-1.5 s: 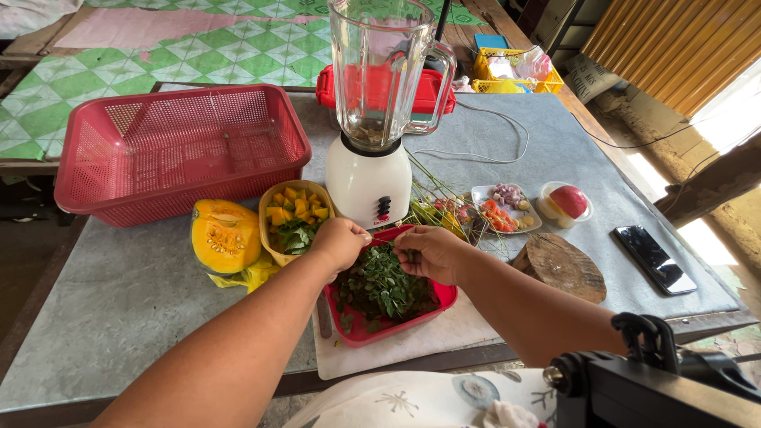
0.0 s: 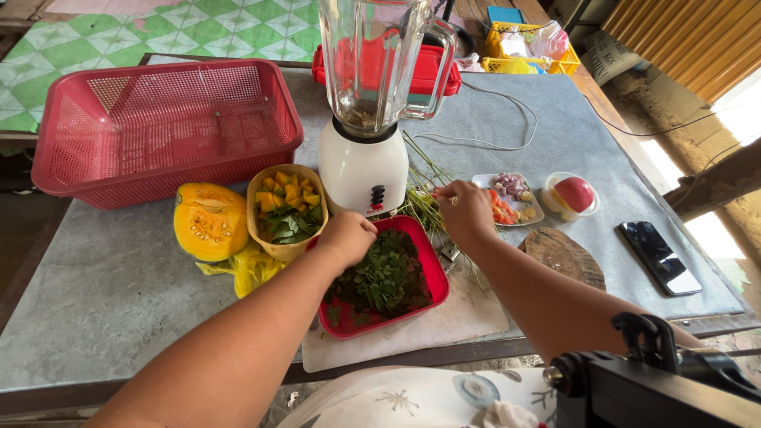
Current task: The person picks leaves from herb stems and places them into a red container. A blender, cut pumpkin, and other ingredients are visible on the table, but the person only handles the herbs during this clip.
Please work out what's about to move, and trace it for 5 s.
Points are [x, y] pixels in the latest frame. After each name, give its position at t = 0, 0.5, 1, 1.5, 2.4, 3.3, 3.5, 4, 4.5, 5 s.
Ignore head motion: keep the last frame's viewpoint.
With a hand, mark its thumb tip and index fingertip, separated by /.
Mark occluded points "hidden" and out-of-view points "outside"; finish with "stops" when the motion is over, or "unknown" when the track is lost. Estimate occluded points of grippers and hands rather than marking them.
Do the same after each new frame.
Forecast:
leafy herb sprig: hidden hidden [383, 244] [379, 227] [363, 234] [360, 227] [362, 225] [369, 233] [368, 232] [401, 218]
left hand: [375, 235]/[374, 234] [381, 279]/[384, 262] [380, 249]/[371, 252] [367, 224]/[381, 236] [361, 236]/[359, 234] [357, 226]/[352, 230] [348, 224]/[346, 228] [371, 228]/[367, 234] [349, 225]/[344, 230] [391, 237]/[379, 235]
right hand: [441, 198]/[442, 196] [408, 242]/[393, 229] [404, 238]/[404, 233] [394, 218]/[392, 217] [364, 246]/[360, 229] [365, 230]/[369, 229] [373, 237]/[376, 235] [372, 232]/[377, 230] [389, 250]/[391, 250] [413, 222]/[416, 220]

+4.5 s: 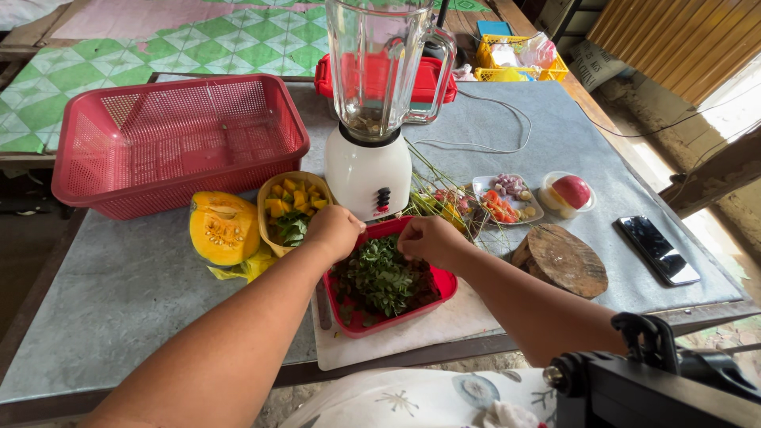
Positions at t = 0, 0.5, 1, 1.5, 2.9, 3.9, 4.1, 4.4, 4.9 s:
leafy herb sprig: [383, 232] [414, 219] [440, 196] hidden hidden hidden hidden hidden hidden
left hand: [365, 225]/[360, 230] [406, 236]/[394, 235] [397, 250]/[389, 249] [379, 225]/[376, 233] [378, 232]/[374, 235] [360, 234]/[356, 236] [373, 235]/[372, 233] [382, 227]/[380, 230] [377, 228]/[373, 228]
right hand: [404, 249]/[406, 249] [426, 221]/[428, 220] [450, 208]/[450, 201] [399, 230]/[391, 226] [398, 225]/[387, 230] [388, 234]/[391, 234] [386, 230]/[388, 231] [386, 226]/[390, 227] [388, 219]/[385, 224]

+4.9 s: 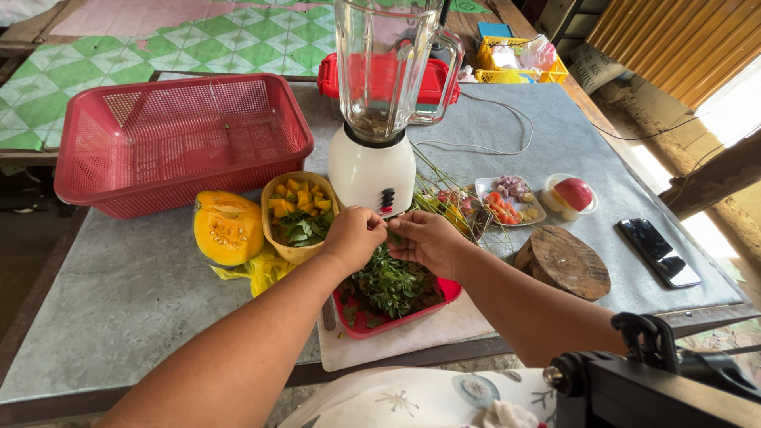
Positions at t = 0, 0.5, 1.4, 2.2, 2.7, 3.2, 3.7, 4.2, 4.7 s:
leafy herb sprig: [390, 231] [385, 232] [388, 223] [389, 221] [451, 211] hidden hidden hidden hidden
left hand: [384, 229]/[379, 229] [381, 224]/[376, 229] [385, 220]/[383, 226] [384, 223]/[381, 229] [390, 290]/[387, 272] [394, 240]/[388, 243] [405, 241]/[399, 247] [390, 225]/[385, 232] [385, 222]/[381, 230]
right hand: [395, 220]/[392, 226] [394, 229]/[392, 226] [393, 223]/[398, 223] [391, 231]/[391, 230] [451, 217]/[457, 205] [410, 215]/[401, 225] [394, 222]/[391, 221] [392, 231]/[395, 228] [391, 229]/[397, 229]

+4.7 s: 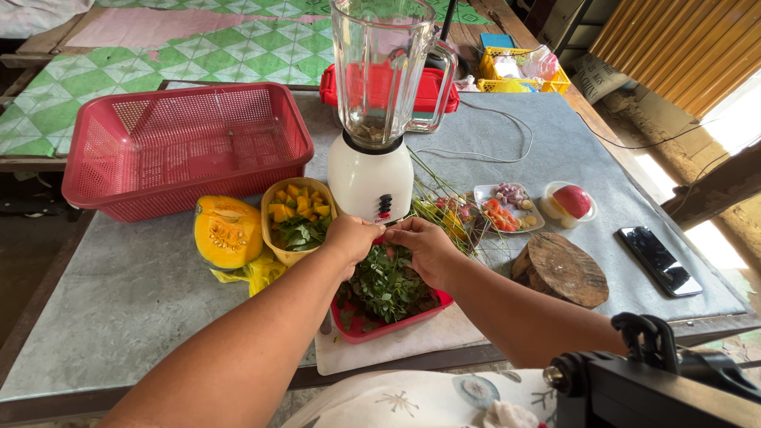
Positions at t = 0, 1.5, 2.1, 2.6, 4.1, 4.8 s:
leafy herb sprig: [388, 232] [386, 244] [401, 229] [456, 214] hidden hidden
left hand: [382, 226]/[379, 233] [368, 230]/[365, 238] [400, 227]/[396, 237] [402, 294]/[387, 273] [386, 244]/[386, 249] [376, 237]/[370, 242]
right hand: [388, 232]/[394, 232] [391, 242]/[395, 241] [402, 235]/[405, 238] [457, 220]/[466, 211] [390, 232]/[390, 235] [377, 243]/[380, 241]

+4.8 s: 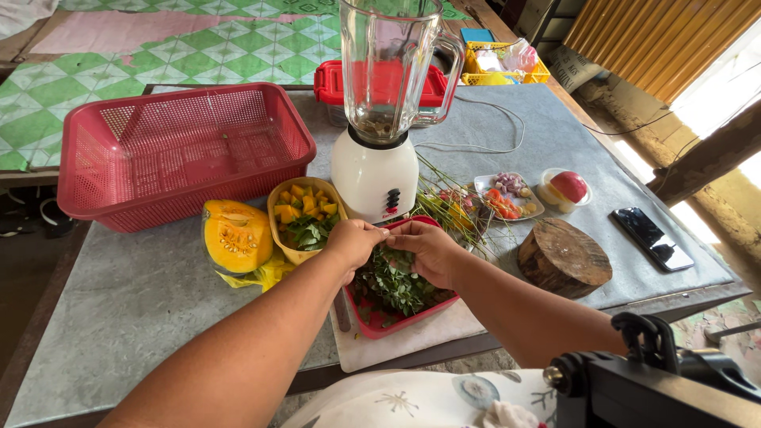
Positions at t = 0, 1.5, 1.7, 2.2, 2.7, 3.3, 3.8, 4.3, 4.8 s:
leafy herb sprig: [391, 244] [386, 235] [390, 237] [403, 228] [413, 216] [448, 205] hidden hidden hidden
leafy herb sprig: hidden hidden hidden hidden hidden hidden [419, 236] [402, 231] [394, 234]
left hand: [386, 231]/[380, 237] [373, 223]/[371, 233] [382, 227]/[378, 236] [393, 223]/[390, 240] [402, 233]/[395, 233] [409, 256]/[398, 254] [414, 240]/[412, 244] [399, 220]/[389, 239] [393, 225]/[390, 235]
right hand: [390, 237]/[391, 235] [399, 248]/[401, 245] [397, 239]/[400, 241] [415, 234]/[415, 234] [432, 218]/[435, 218] [455, 206]/[449, 202] [425, 216]/[417, 226] [405, 230]/[407, 233] [401, 239]/[401, 229]

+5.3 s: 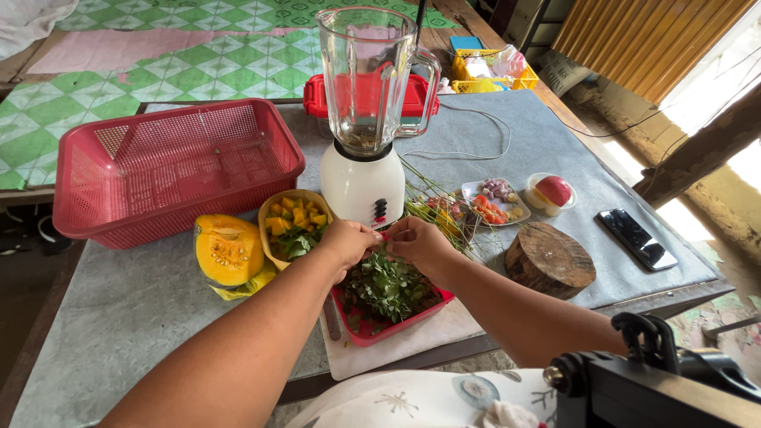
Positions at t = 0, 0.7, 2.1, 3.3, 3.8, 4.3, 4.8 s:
leafy herb sprig: [383, 243] [388, 241] [386, 228] [381, 230] [458, 205] hidden hidden
leafy herb sprig: hidden hidden hidden hidden hidden [389, 258] [393, 241]
left hand: [381, 236]/[379, 240] [376, 241]/[379, 233] [381, 217]/[376, 221] [380, 223]/[376, 229] [375, 247]/[375, 251] [376, 245]/[376, 251] [379, 225]/[387, 245]
right hand: [388, 247]/[388, 236] [392, 232]/[389, 226] [387, 224]/[392, 223] [381, 240]/[384, 237] [455, 205]/[468, 195] [398, 277]/[397, 272] [403, 229]/[402, 233]

